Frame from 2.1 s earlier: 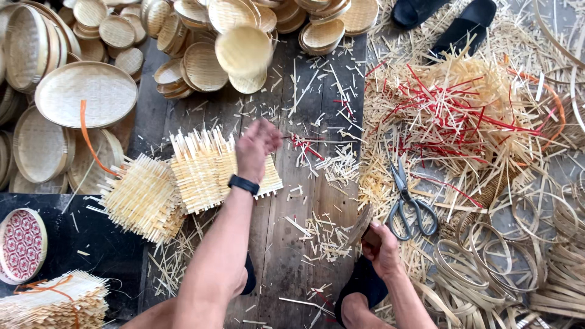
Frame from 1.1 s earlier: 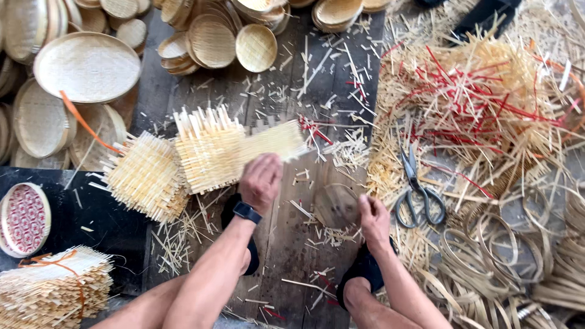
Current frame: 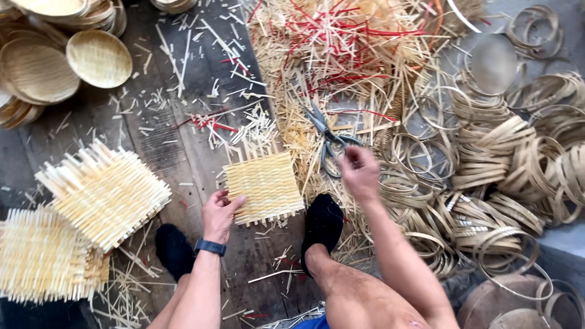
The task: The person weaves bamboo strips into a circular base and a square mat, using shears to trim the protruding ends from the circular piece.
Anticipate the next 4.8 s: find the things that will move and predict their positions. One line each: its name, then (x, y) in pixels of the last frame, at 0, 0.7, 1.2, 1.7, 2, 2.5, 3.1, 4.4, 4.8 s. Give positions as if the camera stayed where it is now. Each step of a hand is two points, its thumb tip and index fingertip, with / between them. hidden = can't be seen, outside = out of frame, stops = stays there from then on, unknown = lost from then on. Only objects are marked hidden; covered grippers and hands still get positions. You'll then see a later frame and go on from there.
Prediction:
woven bamboo mat piece: (263, 187) (284, 160) stops
thin bamboo ring: hidden (295, 229) (317, 280) (313, 293) (308, 285) (258, 224) (259, 220) (272, 172) (274, 174)
left hand: (243, 198)/(232, 189) (267, 185)/(274, 189) (259, 216)/(272, 228) (232, 221)/(261, 261) (237, 210)/(259, 249) (210, 190)/(222, 204) (230, 186)/(224, 200) (248, 175)/(245, 171) (249, 176)/(244, 171)
right hand: (338, 160)/(346, 151) (324, 269)/(322, 244) (288, 256)/(280, 249) (278, 253)/(282, 252) (272, 250)/(273, 246) (282, 180)/(277, 200) (259, 179)/(289, 194) (294, 166)/(297, 155) (298, 166)/(298, 160)

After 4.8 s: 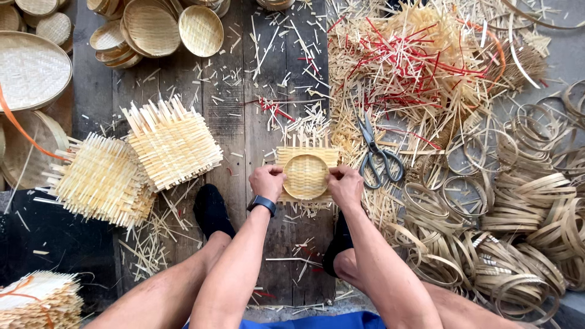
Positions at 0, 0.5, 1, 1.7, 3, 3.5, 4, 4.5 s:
woven bamboo mat piece: (306, 175) (306, 175) (306, 175) (306, 175) (327, 180) (318, 190) (319, 187) (328, 150)
thin bamboo ring: (306, 176) (306, 175) (318, 184) (320, 186) (329, 184) (322, 193) (322, 190) (333, 156)
left hand: (283, 172)/(280, 167) (284, 175)/(280, 169) (297, 180)/(291, 176) (298, 180)/(293, 176) (327, 160)/(324, 159) (323, 167)/(320, 170) (313, 163)/(308, 166) (323, 168)/(325, 157)
right hand: (330, 174)/(331, 170) (332, 174)/(333, 171) (340, 184)/(343, 181) (341, 184)/(346, 186) (322, 194)/(318, 199) (335, 178)/(340, 186) (337, 175)/(342, 182) (449, 156)/(455, 159)

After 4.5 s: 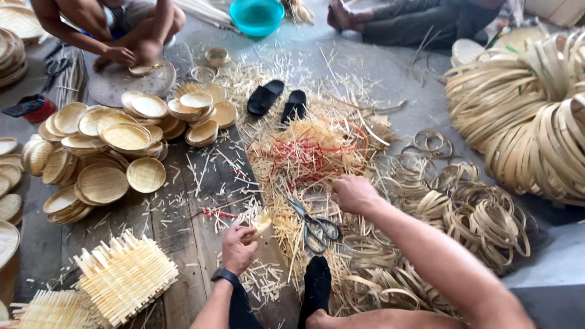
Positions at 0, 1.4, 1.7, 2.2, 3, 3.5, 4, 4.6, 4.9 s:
round wooden mold with block handle: hidden (245, 232) (248, 236) (250, 237) (252, 242) (249, 242) (248, 240) (251, 245) (249, 245)
woven bamboo mat piece: (259, 227) (248, 234) (252, 237) (252, 242) (251, 249) (249, 247) (249, 247) (253, 253) (250, 254)
thin bamboo ring: (259, 228) (245, 233) (248, 236) (250, 237) (251, 242) (249, 242) (248, 240) (251, 245) (248, 245)
large metal shears: (312, 224) (296, 248) (290, 238) (291, 233) (292, 235) (289, 234) (288, 233) (281, 235) (287, 236)
left hand: (254, 242)/(253, 232) (253, 243)/(242, 229) (253, 245)/(247, 229) (259, 247)/(250, 231) (251, 252)/(252, 233) (261, 254)/(249, 235) (260, 249)/(252, 231) (258, 252)/(249, 235) (244, 258)/(251, 237)
right hand: (334, 196)/(340, 196) (296, 259)/(308, 249) (297, 245)/(308, 241) (301, 237)/(308, 228) (302, 236)/(310, 231) (299, 234)/(307, 227) (297, 235)/(306, 225) (289, 240)/(298, 226) (294, 237)/(303, 226)

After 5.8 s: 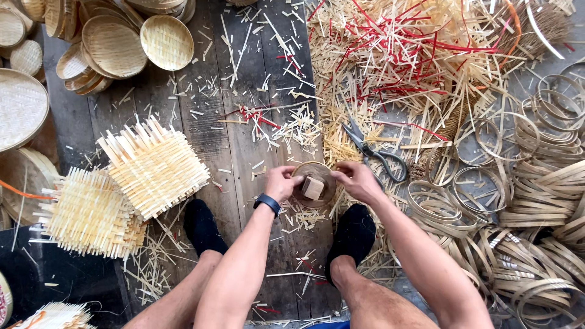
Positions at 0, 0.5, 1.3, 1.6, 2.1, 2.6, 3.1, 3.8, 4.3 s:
round wooden mold with block handle: (313, 185) (317, 188) (309, 188) (314, 196) (314, 200) (325, 209) (305, 201) (295, 189) (293, 187)
woven bamboo mat piece: (313, 183) (317, 186) (309, 188) (311, 190) (308, 191) (226, 108) outside stops
thin bamboo ring: (313, 184) (317, 187) (309, 189) (311, 192) (308, 191) (226, 108) outside stops
left hand: (302, 179)/(295, 169) (304, 181)/(297, 176) (295, 206)/(302, 200) (295, 204)/(294, 191) (302, 186)/(303, 179) (197, 108)/(205, 108) (296, 189)/(297, 188) (138, 196)/(138, 198) (126, 188)/(122, 194)
right hand: (333, 174)/(336, 167) (329, 171)/(331, 169) (329, 191)/(332, 196) (328, 197)/(334, 188) (313, 199)/(314, 199) (336, 204)/(328, 211) (332, 198)/(311, 198) (312, 191)/(310, 197) (310, 190)/(308, 197)

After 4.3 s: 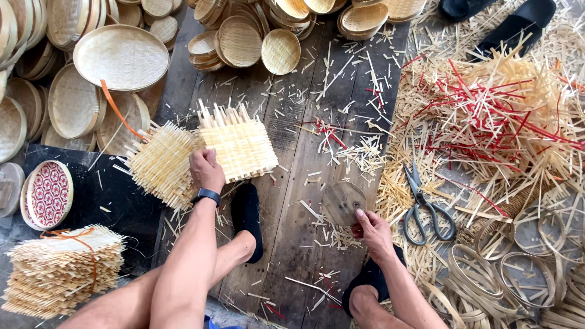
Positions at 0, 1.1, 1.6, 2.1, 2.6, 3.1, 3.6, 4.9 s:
woven bamboo mat piece: (238, 148) (348, 203) (353, 200) (362, 209) stops
thin bamboo ring: hidden hidden hidden hidden hidden (373, 257) (369, 261) (363, 230)
left hand: (213, 151)/(208, 154) (323, 197)/(321, 192) (320, 192)/(308, 180) (316, 192)/(305, 180) (374, 188)/(383, 184) (355, 198)/(355, 207) (340, 175)/(342, 215) (353, 189)/(357, 204)
right hand: (360, 212)/(354, 219) (369, 208)/(372, 204) (440, 221)/(446, 217) (491, 249)/(496, 247) (403, 277)/(404, 257) (375, 222)/(378, 213) (359, 217)/(358, 207) (398, 202)/(400, 228)

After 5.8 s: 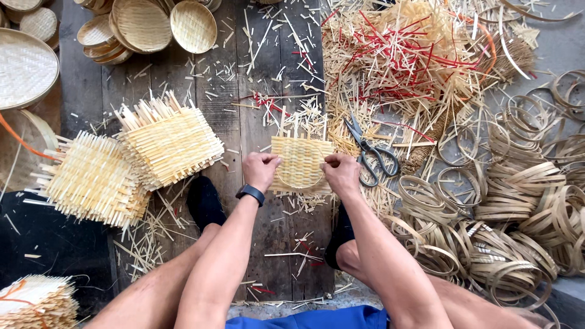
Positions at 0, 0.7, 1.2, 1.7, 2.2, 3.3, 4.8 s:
left hand: (279, 159)/(275, 156) (274, 162)/(261, 156) (274, 160)/(270, 157) (277, 158)/(274, 158) (276, 163)/(273, 160) (304, 141)/(301, 140) (296, 182)/(305, 178)
right hand: (323, 164)/(326, 160) (320, 161)/(331, 159) (320, 161)/(322, 158) (322, 159)/(324, 159) (319, 162)/(324, 161) (296, 182)/(293, 191) (395, 148)/(403, 158)

